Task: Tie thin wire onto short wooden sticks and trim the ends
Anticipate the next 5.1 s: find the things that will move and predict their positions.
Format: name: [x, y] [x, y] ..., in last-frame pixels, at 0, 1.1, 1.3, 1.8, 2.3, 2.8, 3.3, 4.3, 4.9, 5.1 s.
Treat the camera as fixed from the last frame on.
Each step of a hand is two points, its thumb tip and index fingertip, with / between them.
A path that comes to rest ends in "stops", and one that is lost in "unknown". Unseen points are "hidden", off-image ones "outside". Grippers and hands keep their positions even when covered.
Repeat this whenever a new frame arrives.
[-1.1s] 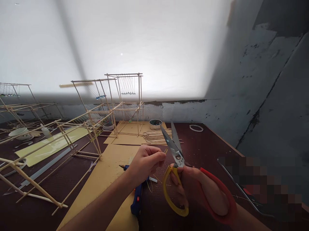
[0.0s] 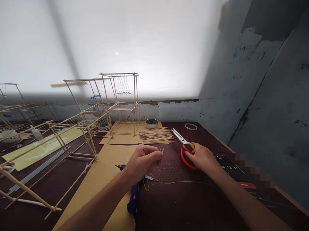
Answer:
long thin yellow wire: [158, 181] [159, 180] [158, 179] [158, 169] [155, 165] [155, 163] [165, 170] [167, 170] [160, 178] [160, 179]
short piece of thin yellow wire: hidden hidden hidden hidden [158, 116] [166, 127] hidden hidden hidden hidden
left hand: [165, 153]/[156, 164] [167, 150]/[166, 162] [166, 148]/[169, 158] [160, 142]/[164, 148] [157, 116]/[155, 120] [165, 126]/[163, 132] [169, 155]/[167, 169] [169, 161]/[170, 175] [168, 158]/[168, 160] [167, 158]/[168, 161]
right hand: [186, 150]/[190, 151] [174, 146]/[173, 150] [175, 144]/[174, 148] [178, 144]/[176, 146] [173, 148]/[172, 151] [173, 149]/[172, 151] [174, 149]/[171, 150] [168, 156]/[168, 164] [166, 161]/[167, 167] [166, 164]/[167, 168]

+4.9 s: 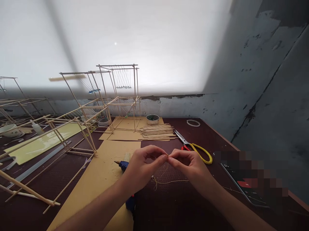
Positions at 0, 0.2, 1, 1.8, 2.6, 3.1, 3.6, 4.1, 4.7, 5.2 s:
long thin yellow wire: [159, 177] [159, 178] [158, 179] [161, 179] [154, 148] [151, 147] [160, 148] [165, 134] [162, 165] [152, 199]
left hand: [168, 156]/[169, 158] [168, 156]/[168, 159] [168, 158]/[169, 161] [168, 162]/[168, 163] [130, 126]/[129, 128] [105, 119]/[106, 121] [125, 126]/[123, 123] [170, 142]/[178, 144] [158, 119]/[156, 137] [163, 140]/[149, 149]
right hand: [166, 159]/[167, 165] [166, 162]/[167, 166] [165, 163]/[166, 168] [164, 166]/[166, 170] [166, 158]/[168, 165] [167, 156]/[170, 162] [176, 150]/[177, 157] [166, 145]/[164, 153] [160, 120]/[157, 126] [167, 142]/[166, 147]

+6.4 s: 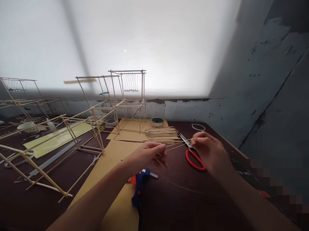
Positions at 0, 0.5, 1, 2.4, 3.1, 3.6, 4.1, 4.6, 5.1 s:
long thin yellow wire: [170, 149] [168, 144] [169, 144] [167, 175] [167, 175] [166, 175] [166, 175] [163, 162] [165, 161]
left hand: [167, 144]/[165, 157] [160, 140]/[161, 149] [159, 142]/[161, 149] [170, 151]/[171, 150] [171, 151]/[170, 151] [171, 150]/[170, 151] [169, 150]/[169, 151] [143, 131]/[143, 132] [123, 123]/[122, 122]
right hand: [195, 138]/[197, 142] [216, 132]/[219, 133] unknown

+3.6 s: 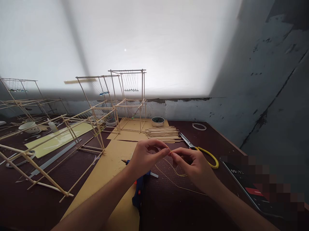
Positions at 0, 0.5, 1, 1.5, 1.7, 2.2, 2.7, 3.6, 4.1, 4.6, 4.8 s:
long thin yellow wire: [167, 175] [166, 174] [164, 162] [166, 161] [167, 161] [167, 155] [165, 150] [154, 165] [161, 175] stops
left hand: [171, 150]/[170, 150] [170, 149]/[169, 151] [143, 131]/[143, 132] [123, 122]/[122, 122] [121, 122]/[120, 122] [121, 122]/[120, 123] [130, 126]/[128, 124] [177, 121]/[176, 142] [183, 136]/[176, 147] [173, 142]/[164, 151] [171, 141]/[163, 151]
right hand: [170, 153]/[169, 160] [170, 154]/[169, 163] [170, 154]/[171, 163] [174, 150]/[173, 156] [176, 147]/[176, 152] [187, 141]/[187, 143] [191, 134]/[191, 139] [186, 124]/[184, 134] [183, 135]/[180, 138] [194, 149]/[198, 149] [197, 158]/[201, 158]

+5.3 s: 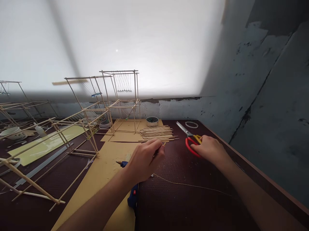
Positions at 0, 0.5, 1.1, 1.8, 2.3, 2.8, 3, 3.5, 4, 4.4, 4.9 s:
scissors with red and yellow handles: [192, 137] [187, 142] [174, 160] [174, 159] [173, 159] [172, 160] [172, 160] [172, 162] stops
long thin yellow wire: [157, 176] [152, 172] [147, 167] [154, 171] stops
left hand: [163, 147]/[155, 155] [152, 137]/[147, 146] [145, 130]/[139, 141] [157, 140]/[150, 151] [158, 142]/[150, 152] [158, 143]/[150, 152] [158, 145]/[150, 152] stops
right hand: [191, 144]/[198, 144] [188, 137]/[181, 157] [180, 149]/[176, 185] [182, 150]/[172, 183] [180, 150]/[171, 186] [179, 151]/[168, 183] [179, 151]/[169, 183] [175, 151]/[169, 184] stops

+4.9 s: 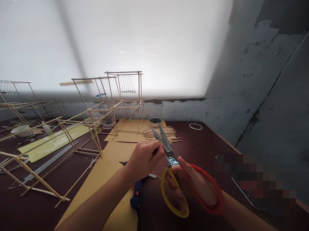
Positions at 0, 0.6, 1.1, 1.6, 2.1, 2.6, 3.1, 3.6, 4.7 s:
scissors with red and yellow handles: [175, 165] [175, 164] [176, 165] [175, 164] [181, 158] [194, 145] [193, 148] stops
long thin yellow wire: [156, 175] [156, 175] [156, 175] [156, 175] [159, 177] [165, 180] [168, 181] [167, 180] [163, 178]
left hand: [161, 148]/[154, 156] [162, 149]/[154, 156] [162, 149]/[154, 156] [162, 149]/[153, 156] [165, 152]/[156, 159] [167, 155]/[158, 161] [172, 161]/[166, 169] [172, 159]/[170, 167] [171, 149]/[174, 156]
right hand: [179, 153]/[175, 187] [182, 154]/[172, 187] [181, 153]/[174, 186] [183, 154]/[172, 187] [184, 150]/[176, 175] [193, 150]/[199, 150] [180, 150]/[177, 148] [173, 155]/[169, 154] [185, 141]/[184, 146]

